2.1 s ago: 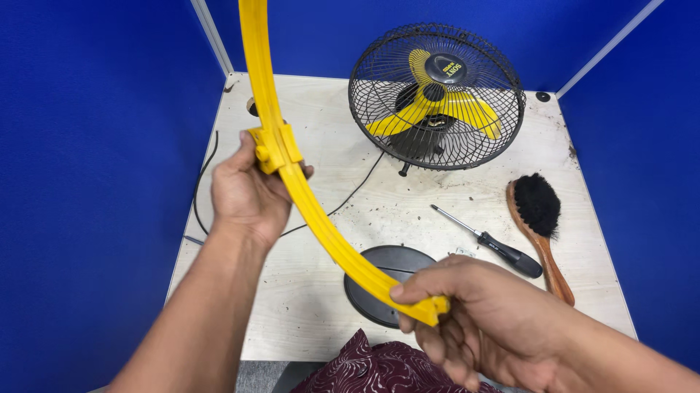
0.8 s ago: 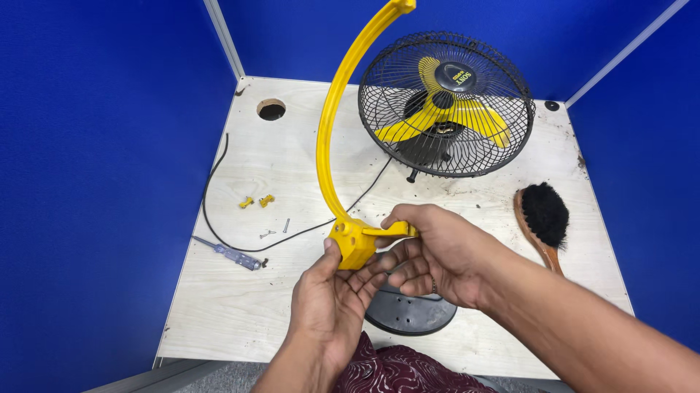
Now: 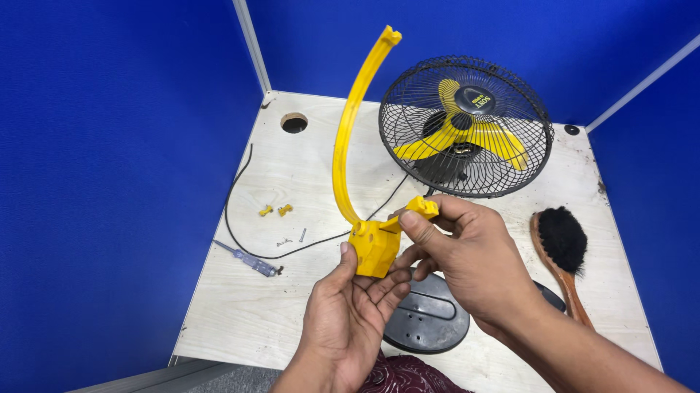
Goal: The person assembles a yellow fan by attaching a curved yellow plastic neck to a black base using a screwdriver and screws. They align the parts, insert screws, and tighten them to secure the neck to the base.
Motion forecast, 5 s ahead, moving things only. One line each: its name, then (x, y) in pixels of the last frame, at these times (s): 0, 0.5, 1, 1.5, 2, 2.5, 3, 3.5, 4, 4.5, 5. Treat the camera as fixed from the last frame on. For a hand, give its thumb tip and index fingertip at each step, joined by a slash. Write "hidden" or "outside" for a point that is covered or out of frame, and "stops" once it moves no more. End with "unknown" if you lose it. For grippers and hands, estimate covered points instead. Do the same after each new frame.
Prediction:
curved yellow plastic fan neck: (373, 243) (372, 250) (335, 266) (288, 257) (328, 263) (299, 266) (321, 257) (311, 263) (348, 268) (331, 260) (295, 248)
left hand: (342, 244)/(383, 246) (340, 251)/(384, 258) (298, 262)/(333, 259) (253, 245)/(279, 245) (290, 250)/(321, 256) (270, 267)/(298, 268) (289, 258)/(317, 254) (284, 262)/(312, 263) (317, 265)/(351, 272) (299, 256)/(331, 260) (265, 247)/(293, 247)
right hand: (403, 217)/(394, 221) (408, 228)/(404, 232) (560, 130)/(498, 199) (600, 233)/(535, 221) (691, 82)/(602, 106) outside/(368, 346) (365, 317)/(348, 304) (378, 273)/(368, 246) (365, 268)/(361, 250) (397, 241)/(385, 239) (455, 229)/(419, 235)

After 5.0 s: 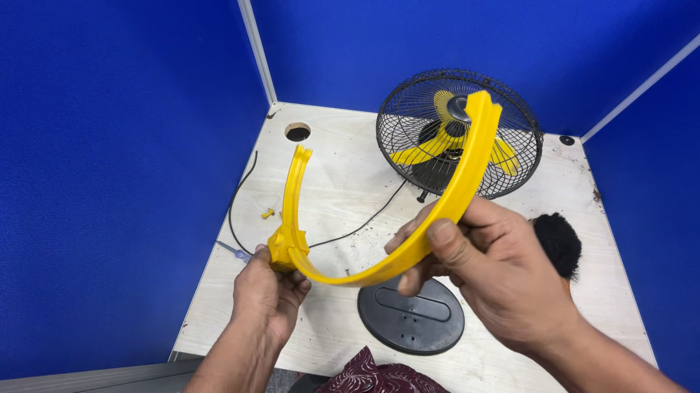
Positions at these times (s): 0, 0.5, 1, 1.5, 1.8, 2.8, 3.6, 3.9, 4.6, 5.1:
curved yellow plastic fan neck: (289, 247) (318, 231) (335, 194) (329, 178) (358, 220) (460, 299) (483, 302) (481, 297) (476, 288) (480, 278)
black oval fan base: (410, 313) (410, 313) (410, 313) (410, 313) (410, 313) (410, 313) (410, 313) (427, 308) (430, 309) (422, 298)
left hand: (262, 247)/(290, 247) (290, 231)/(311, 229) (307, 196)/(323, 192) (307, 185)/(317, 178) (340, 227)/(352, 220) (445, 296)/(451, 292) (369, 306)/(339, 291) (376, 298)/(347, 284) (399, 316)/(365, 287) (391, 303)/(356, 285)
right hand: (436, 228)/(404, 234) (375, 287)/(362, 271) (410, 293)/(376, 267) (417, 329)/(397, 247) (453, 275)/(438, 236) (446, 301)/(462, 297) (477, 314)/(500, 289) (472, 311)/(499, 286) (471, 301)/(491, 281) (485, 288)/(482, 268)

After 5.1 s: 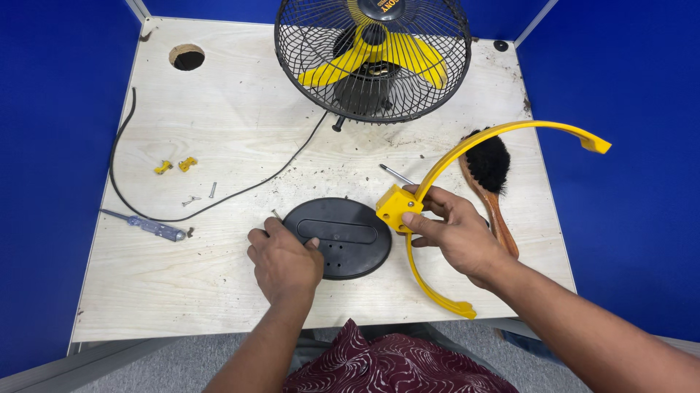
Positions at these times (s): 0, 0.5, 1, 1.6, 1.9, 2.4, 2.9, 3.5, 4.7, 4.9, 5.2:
curved yellow plastic fan neck: (402, 207) (396, 225) (403, 221) (336, 144) (315, 129) (308, 110) (343, 141) (257, 155) (213, 151) (247, 169) (249, 231)
black oval fan base: (336, 238) (338, 238) (329, 234) hidden (59, 86) (76, 53) outside outside outside outside outside
left hand: (316, 246)/(277, 233) (322, 235)/(285, 233) (314, 232)/(313, 232) (219, 170)/(219, 162) (188, 128)/(225, 123) (152, 102)/(245, 101) (247, 105)/(263, 56) (284, 108)/(217, 29) (146, 37)/(191, 25) (158, 66)/(217, 42) (155, 61)/(215, 26)
right hand: (406, 218)/(405, 197) (396, 230)/(411, 211) (399, 232)/(416, 199) (329, 163)/(353, 104) (306, 151)/(335, 85) (305, 127)/(335, 72) (336, 86)/(317, 79) (345, 54)/(299, 25) (362, 7)/outside (352, 187)/(285, 82) (340, 163)/(312, 100)

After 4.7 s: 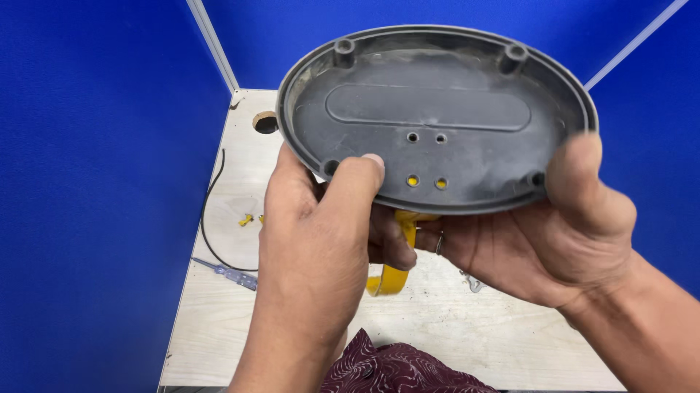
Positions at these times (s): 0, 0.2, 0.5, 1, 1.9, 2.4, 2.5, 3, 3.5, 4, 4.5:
curved yellow plastic fan neck: (407, 226) (421, 237) (411, 281) (419, 11) (411, 261) (423, 213) (424, 213) (405, 260) (418, 147) (434, 2) (443, 21)
black oval fan base: (436, 120) (458, 132) (459, 132) (449, 125) (435, 91) (440, 91) (442, 91) (451, 93) (457, 105) (458, 116) (457, 138)
left hand: (375, 157)/(376, 139) (377, 173)/(397, 151) (381, 172)/(405, 145) (379, 175)/(395, 141) (361, 151)/(377, 128) (365, 145)/(379, 130) (367, 146)/(379, 130) (372, 150)/(387, 128) (382, 160)/(393, 125) (397, 171)/(401, 133) (402, 184)/(408, 151)
right hand: (563, 167)/(414, 129) (520, 256)/(433, 173) (473, 231)/(441, 181) (456, 212)/(431, 185) (443, 202)/(421, 207) (449, 207)/(417, 191) (451, 208)/(419, 194) (462, 213)/(424, 189) (568, 168)/(428, 151) (531, 167)/(444, 139) (491, 184)/(445, 151)

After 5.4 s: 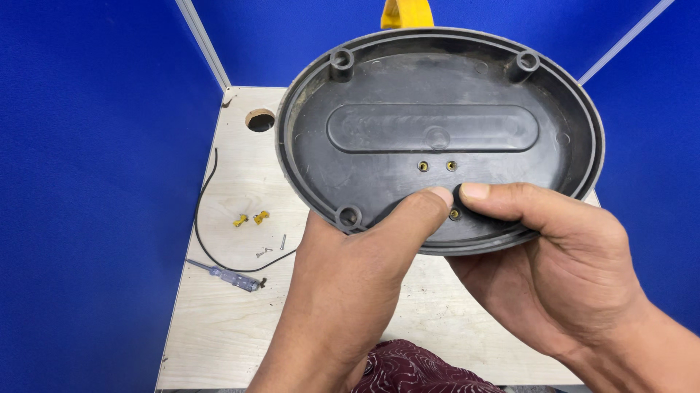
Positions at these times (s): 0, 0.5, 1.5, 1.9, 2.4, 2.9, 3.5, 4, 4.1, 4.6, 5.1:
curved yellow plastic fan neck: (407, 14) (375, 4) hidden hidden hidden (344, 200) (280, 165) (254, 175) (242, 163) (234, 161) (232, 167)
black oval fan base: (440, 142) (416, 128) (430, 85) (421, 93) (404, 82) (312, 94) (242, 107) (207, 130) (206, 127) (190, 83) (199, 76)
left hand: (432, 192)/(429, 164) (415, 185)/(412, 163) (421, 146)/(428, 87) (439, 146)/(403, 76) (430, 145)/(411, 103) (326, 123)/(302, 89) (263, 117)/(250, 109) (231, 128)/(226, 123) (222, 119)/(221, 117) (212, 109)/(206, 92) (206, 111)/(188, 83)
right hand: (481, 188)/(436, 147) (466, 179)/(417, 143) (498, 141)/(435, 117) (494, 145)/(440, 138) (489, 139)/(437, 157) (506, 100)/(399, 109) (403, 300)/(402, 286) (403, 331)/(399, 305) (403, 332)/(398, 309) (370, 311)/(361, 285) (329, 295)/(302, 256)

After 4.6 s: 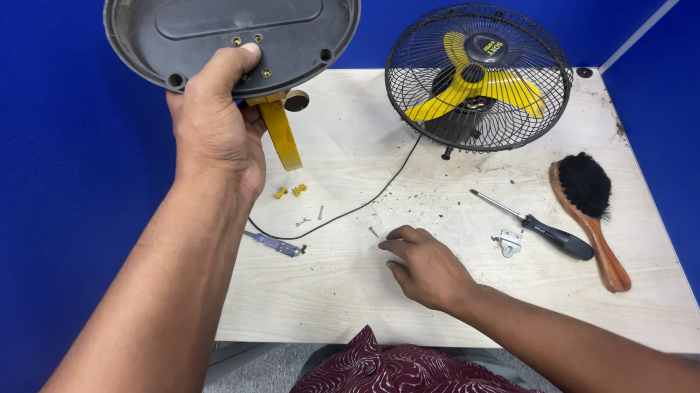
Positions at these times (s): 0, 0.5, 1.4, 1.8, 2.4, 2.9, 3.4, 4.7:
curved yellow plastic fan neck: (269, 105) (267, 112) (290, 133) (305, 141) (257, 143) (248, 98) (249, 73) (281, 77)
black oval fan base: (232, 27) (238, 24) (264, 55) (269, 89) (237, 131) (225, 101) (212, 67) (237, 44)
small silver screw: (373, 231) (379, 233) (389, 237) (436, 266) hidden hidden hidden hidden
left hand: (251, 50)/(244, 40) (246, 54)/(228, 34) (272, 80)/(265, 74) (284, 96)/(281, 96) (214, 105)/(228, 100) (189, 56)/(213, 64) (186, 24)/(209, 25) (251, 28)/(261, 26)
right hand: (393, 267)/(384, 245) (353, 252)/(327, 218) (403, 244)/(395, 235) (443, 271)/(435, 265) (447, 254)/(443, 255) (462, 269)/(459, 265) (461, 270)/(457, 268) (464, 274)/(461, 274)

